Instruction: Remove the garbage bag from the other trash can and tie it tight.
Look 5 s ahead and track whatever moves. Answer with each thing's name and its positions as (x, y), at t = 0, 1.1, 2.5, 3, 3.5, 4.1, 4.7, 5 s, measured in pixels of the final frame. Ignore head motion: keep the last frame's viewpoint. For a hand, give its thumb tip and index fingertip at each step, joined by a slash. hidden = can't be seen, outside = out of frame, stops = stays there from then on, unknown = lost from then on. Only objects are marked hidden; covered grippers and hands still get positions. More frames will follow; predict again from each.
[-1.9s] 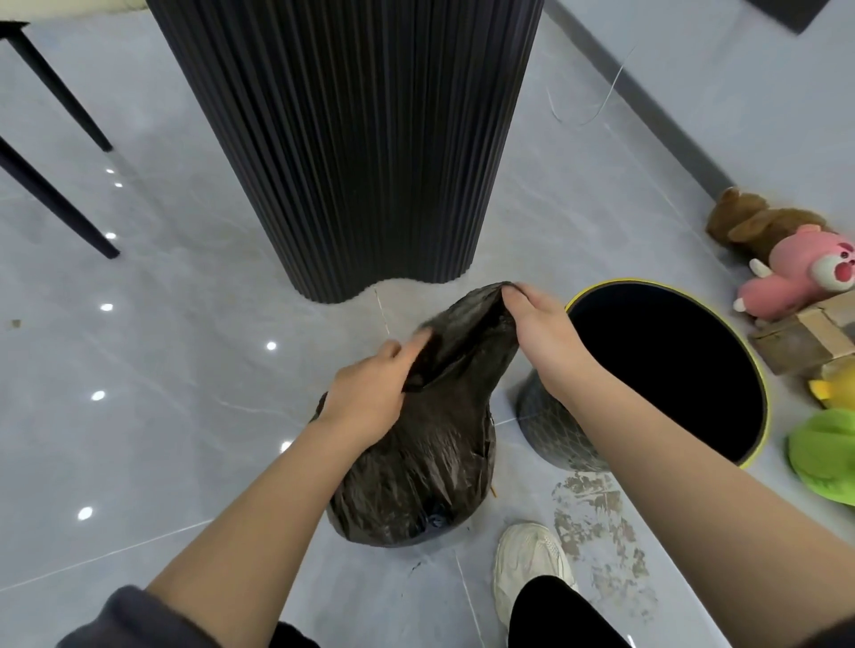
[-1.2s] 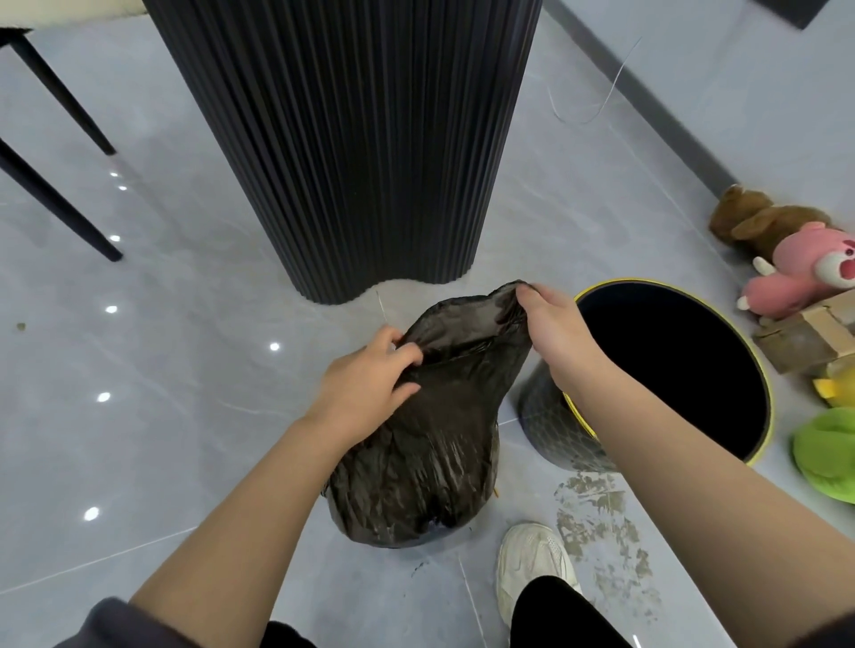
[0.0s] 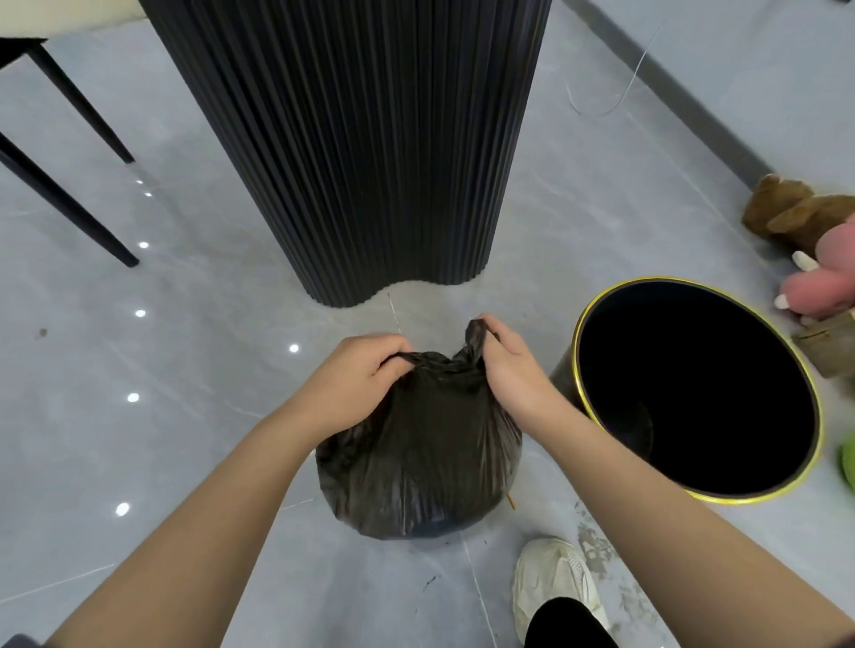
black garbage bag: (421, 444) (429, 435) (449, 428) (448, 436) (453, 444) (448, 445) (443, 448) (442, 443)
left hand: (408, 354)/(412, 370) (392, 322)/(405, 327) (423, 415)/(429, 425) (419, 342)/(420, 350) (441, 384)/(442, 372) (432, 384)/(423, 385) (417, 415)/(412, 400) (406, 404)/(410, 420)
right hand: (470, 327)/(462, 347) (421, 367)/(422, 376) (451, 341)/(441, 376) (409, 387)/(416, 395) (416, 407)/(417, 370) (441, 406)/(419, 365) (442, 412)/(425, 410) (430, 408)/(429, 401)

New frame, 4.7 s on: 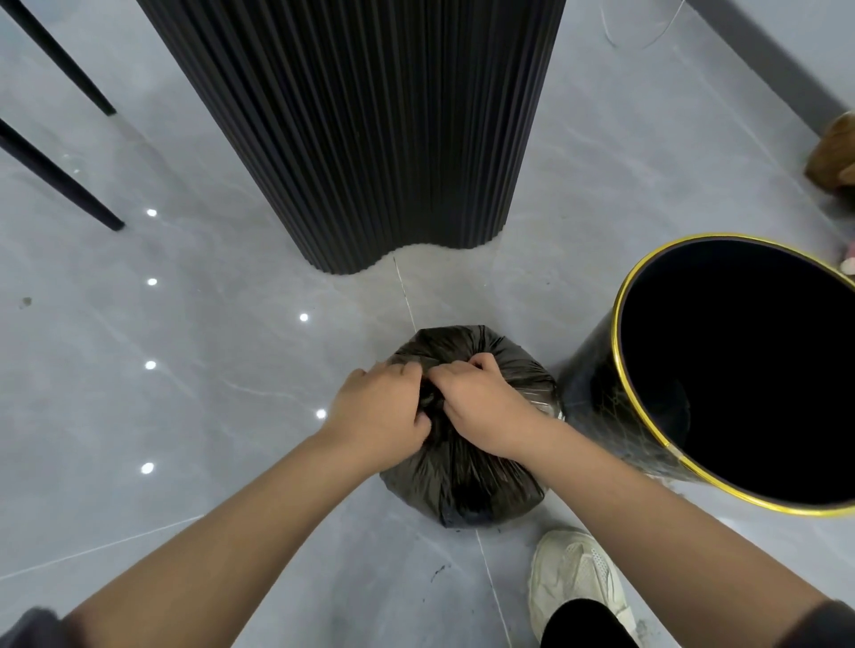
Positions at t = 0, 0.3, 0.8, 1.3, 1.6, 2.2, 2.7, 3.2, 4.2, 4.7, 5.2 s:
black garbage bag: (454, 436) (452, 430) (464, 429) (436, 419) (468, 428) (464, 428) (449, 418) (454, 420) (444, 427) (446, 412) (445, 397)
left hand: (424, 399)/(418, 381) (411, 386)/(416, 404) (434, 361)/(413, 395) (444, 332)/(444, 368) (447, 356)/(439, 392) (436, 344)/(421, 380) (430, 344)/(413, 379) (432, 344)/(415, 377) (431, 350)/(414, 384) (409, 380)/(395, 400) (433, 408)/(417, 419)
right hand: (452, 395)/(434, 391) (439, 390)/(438, 382) (439, 384)/(452, 381) (434, 378)/(458, 382) (434, 381)/(442, 347) (424, 370)/(441, 347) (428, 371)/(457, 365) (437, 375)/(457, 366) (437, 377)/(446, 379) (442, 375)/(442, 370) (447, 366)/(444, 368)

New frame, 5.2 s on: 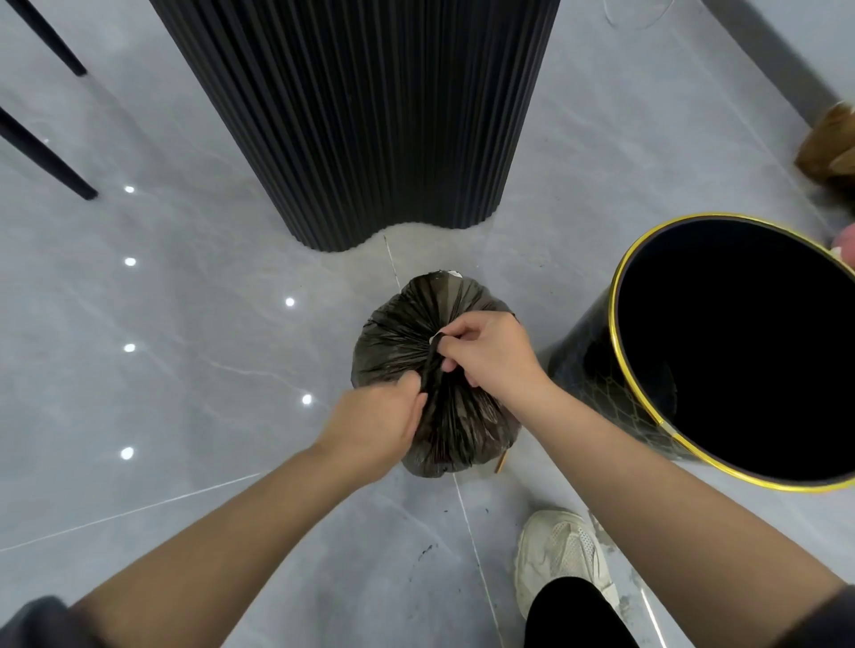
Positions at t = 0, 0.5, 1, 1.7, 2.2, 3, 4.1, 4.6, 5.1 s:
black garbage bag: (437, 374) (453, 375) (452, 392) (470, 411) (476, 403) (473, 402) (474, 401) (477, 399) (479, 387)
left hand: (425, 385)/(408, 397) (415, 361)/(401, 382) (464, 324)/(465, 316) (484, 363)/(481, 357) (475, 363)/(473, 357) (460, 362)/(472, 350) (462, 368)/(483, 354) (474, 357)/(467, 364) (448, 324)/(443, 329)
right hand: (440, 343)/(436, 345) (475, 350)/(463, 358) (502, 387)/(480, 387) (491, 385)/(479, 382) (501, 377)/(494, 360) (493, 380)/(484, 361) (489, 377)/(481, 365) (489, 374)/(482, 362) (501, 361)/(494, 356)

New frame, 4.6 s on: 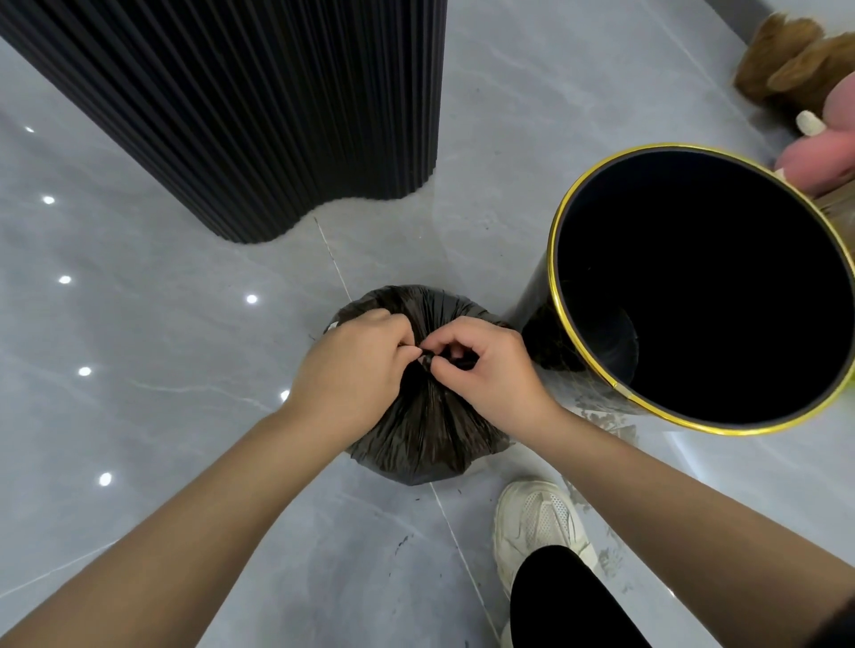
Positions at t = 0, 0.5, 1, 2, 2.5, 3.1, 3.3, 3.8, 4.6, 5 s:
black garbage bag: (422, 387) (421, 374) (425, 363) (419, 362) (427, 355) (428, 348) (432, 349) (415, 344) (406, 371) (397, 368)
left hand: (412, 342)/(406, 350) (377, 310)/(373, 316) (429, 341)/(435, 336) (417, 336)/(421, 334) (425, 324)/(426, 321) (420, 326)/(420, 322) (423, 322)/(422, 318) (405, 317)/(411, 314) (393, 339)/(399, 337) (381, 353)/(373, 348)
right hand: (432, 358)/(421, 346) (443, 342)/(433, 337) (445, 336)/(434, 326) (436, 330)/(424, 335) (435, 322)/(430, 325) (435, 321)/(431, 329) (437, 321)/(430, 333) (418, 324)/(430, 305) (427, 348)/(439, 334) (430, 353)/(432, 345)

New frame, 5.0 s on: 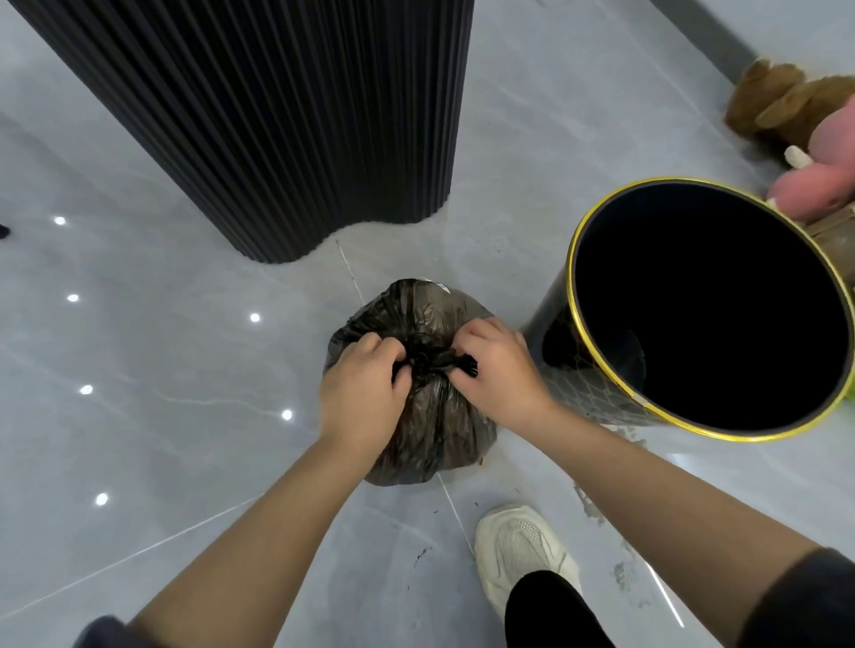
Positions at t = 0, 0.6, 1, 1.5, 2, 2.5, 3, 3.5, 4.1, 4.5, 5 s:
black garbage bag: (421, 381) (396, 307) hidden hidden hidden hidden hidden outside outside outside outside
left hand: (406, 366)/(399, 361) (345, 274)/(335, 287) unknown
right hand: (452, 367)/(452, 359) (461, 291)/(474, 283) unknown

